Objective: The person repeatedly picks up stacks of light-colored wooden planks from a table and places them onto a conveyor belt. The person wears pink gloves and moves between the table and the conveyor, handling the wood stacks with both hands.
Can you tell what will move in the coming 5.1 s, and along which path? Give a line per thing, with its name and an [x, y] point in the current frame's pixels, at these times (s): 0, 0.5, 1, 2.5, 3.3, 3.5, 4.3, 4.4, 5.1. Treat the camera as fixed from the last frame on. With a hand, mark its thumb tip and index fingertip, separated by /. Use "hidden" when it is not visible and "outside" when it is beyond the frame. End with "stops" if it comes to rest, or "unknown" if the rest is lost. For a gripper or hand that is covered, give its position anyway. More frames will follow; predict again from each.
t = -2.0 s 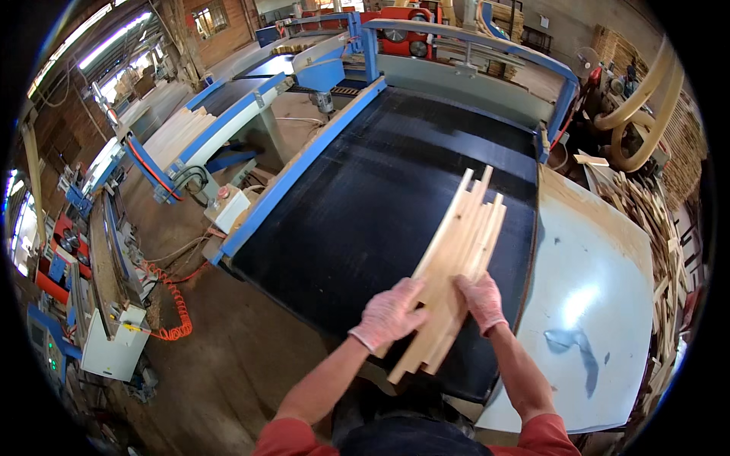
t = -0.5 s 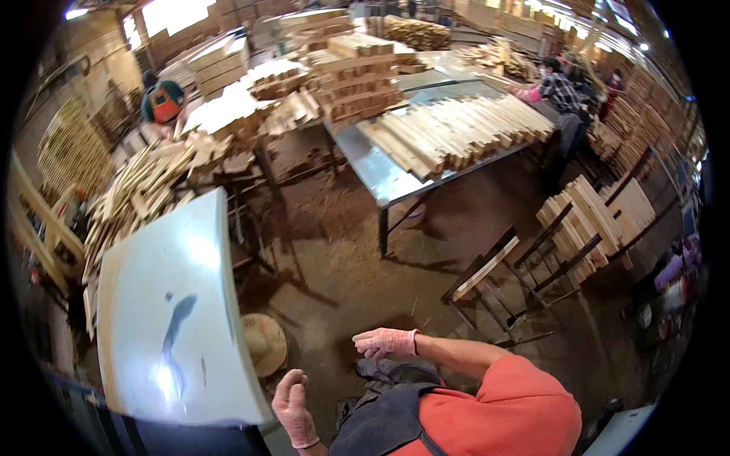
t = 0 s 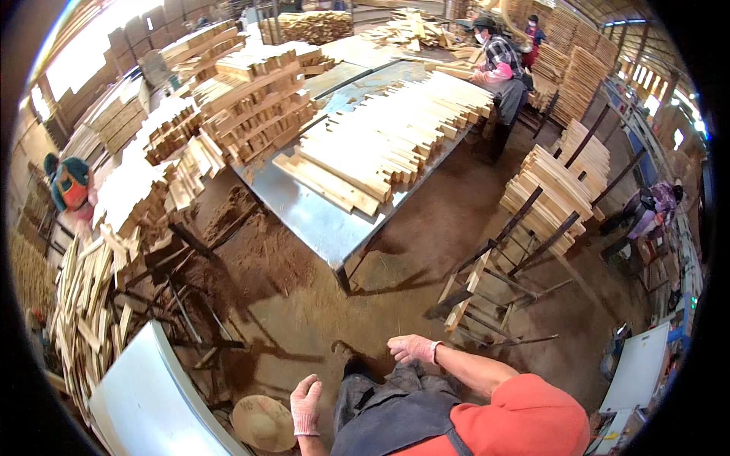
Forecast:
wide stack of wooden planks: [340, 171] [340, 171] [349, 167] [341, 163] [263, 209] [211, 253] outside outside hidden
left hand: [319, 385]/[316, 377] [324, 254]/[308, 255] [349, 210]/[323, 217] [306, 193]/[302, 200] [233, 275]/[233, 268] [194, 325]/[191, 316] outside outside unknown
right hand: [390, 343]/[387, 346] [417, 247]/[419, 246] [430, 162]/[443, 159] [375, 162]/[372, 165] [317, 193]/[313, 195] [273, 208]/[270, 211] [171, 421]/[175, 422] [178, 443]/[181, 443] unknown

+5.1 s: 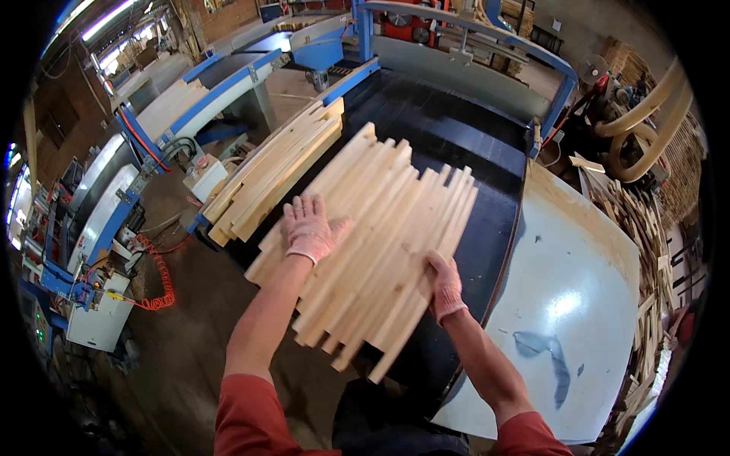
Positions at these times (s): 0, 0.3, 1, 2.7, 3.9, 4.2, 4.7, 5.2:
wide stack of wooden planks: [367, 245] [339, 224] [457, 287] stops
wide stack of pale wooden planks: hidden hidden hidden [626, 430] [639, 405] [618, 407] [575, 389] [526, 322]
left hand: [345, 219]/[316, 195] [315, 199]/[292, 179] [535, 300]/[537, 285] [637, 403]/[634, 396] [636, 413]/[642, 387] [608, 422]/[608, 395] [569, 399]/[544, 381] [507, 317]/[478, 286]
right hand: [430, 253]/[433, 250] [380, 255]/[414, 257] [512, 442]/[506, 414] unknown

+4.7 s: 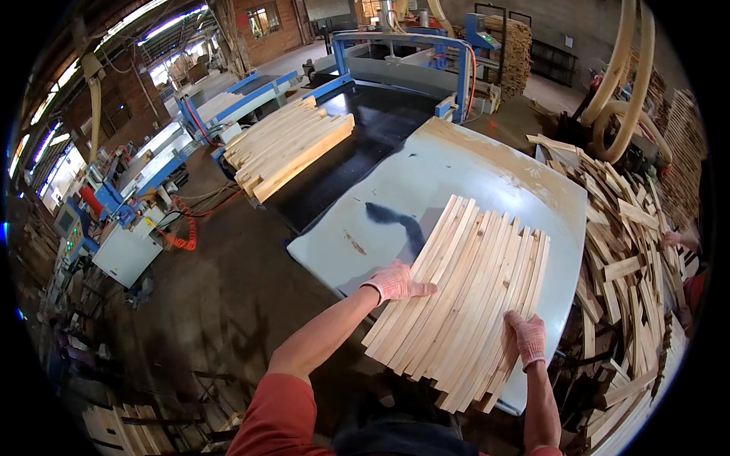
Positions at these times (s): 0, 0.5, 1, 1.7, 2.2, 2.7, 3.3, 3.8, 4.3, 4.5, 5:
wide stack of pale wooden planks: [462, 299] [382, 196] [341, 169] [334, 166] [323, 162] [334, 170] [389, 121] [389, 121] hidden hidden hidden
small bundle of wooden planks: hidden hidden hidden [379, 199] [398, 195] stops
left hand: [436, 291]/[414, 272] [365, 194]/[346, 173] [330, 170]/[323, 155] [346, 189]/[354, 172] [287, 150]/[281, 131] [235, 141]/[224, 130] [255, 230]/[269, 240] [285, 325]/[301, 332] [349, 412]/[356, 410] [402, 443]/[404, 443] [573, 435]/[580, 425]
right hand: [512, 315]/[518, 321] [415, 216]/[427, 229] [366, 180]/[393, 190] [375, 187]/[408, 177] [357, 172]/[384, 165] [362, 179]/[372, 194] [311, 215]/[319, 219] [294, 348]/[311, 356] [333, 426]/[341, 422] [365, 450]/[364, 446] outside

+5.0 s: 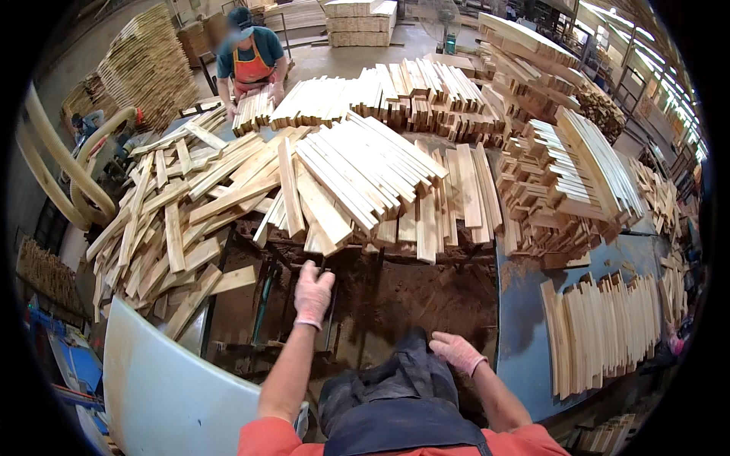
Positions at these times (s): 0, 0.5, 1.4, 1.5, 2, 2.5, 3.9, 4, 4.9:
wide stack of pale wooden planks: [365, 171] [360, 171] [355, 163] [356, 166] [354, 161] [322, 188] outside outside hidden
left hand: [332, 276]/[322, 266] [297, 210]/[281, 213] [324, 202]/[306, 205] [325, 203]/[308, 211] [328, 193]/[317, 197] [313, 234]/[280, 237] unknown
right hand: [432, 344]/[432, 339] [427, 162]/[433, 156] [403, 161]/[403, 162] [397, 160]/[396, 163] [398, 166]/[395, 167] [390, 173]/[382, 173] [203, 449]/[197, 438] outside/[193, 450] unknown

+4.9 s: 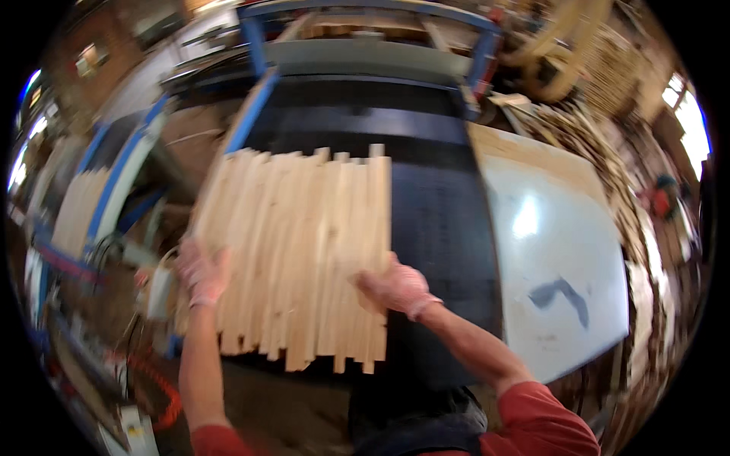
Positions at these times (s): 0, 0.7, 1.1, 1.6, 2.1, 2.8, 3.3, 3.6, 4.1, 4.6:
wide stack of wooden planks: hidden outside outside outside outside outside [569, 454] outside outside [614, 406]
left hand: [224, 252]/[192, 238] [479, 290]/[464, 258] [569, 377]/[567, 375] [571, 384]/[566, 385] [577, 433]/[573, 427] [572, 455]/[570, 455] [581, 441]/[582, 433] [583, 436]/[586, 426] [581, 443]/[578, 434] [618, 397]/[616, 381]
right hand: [358, 285]/[380, 265] [485, 405]/[472, 399] [543, 433]/[540, 434] outside outside outside outside outside outside [607, 435]/[606, 431]

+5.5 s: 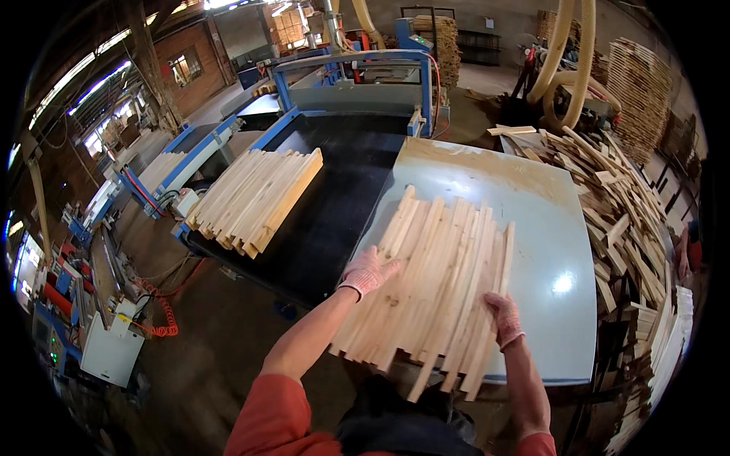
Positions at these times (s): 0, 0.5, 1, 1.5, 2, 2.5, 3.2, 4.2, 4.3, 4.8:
wide stack of wooden planks: [431, 287] [340, 226] [334, 222] [329, 222] [326, 225] [330, 224] [336, 228] [373, 140] [373, 140] hidden
small bundle of wooden planks: hidden hidden hidden [389, 237] [410, 239] stops
left hand: [402, 266]/[374, 249] [321, 227]/[299, 210] [318, 236]/[303, 209] [313, 234]/[304, 211] [289, 225]/[281, 200] [198, 205]/[182, 194] [195, 207]/[181, 197] [297, 304]/[321, 313] [332, 352]/[356, 360] [490, 446]/[492, 447]
right hand: [489, 293]/[489, 285] [381, 224]/[388, 221] [365, 219]/[403, 208] [390, 221]/[416, 204] [369, 219]/[392, 212] [361, 222]/[374, 234] [386, 229]/[385, 237] [338, 286]/[344, 273] [384, 334]/[388, 311] [520, 455]/[519, 438]

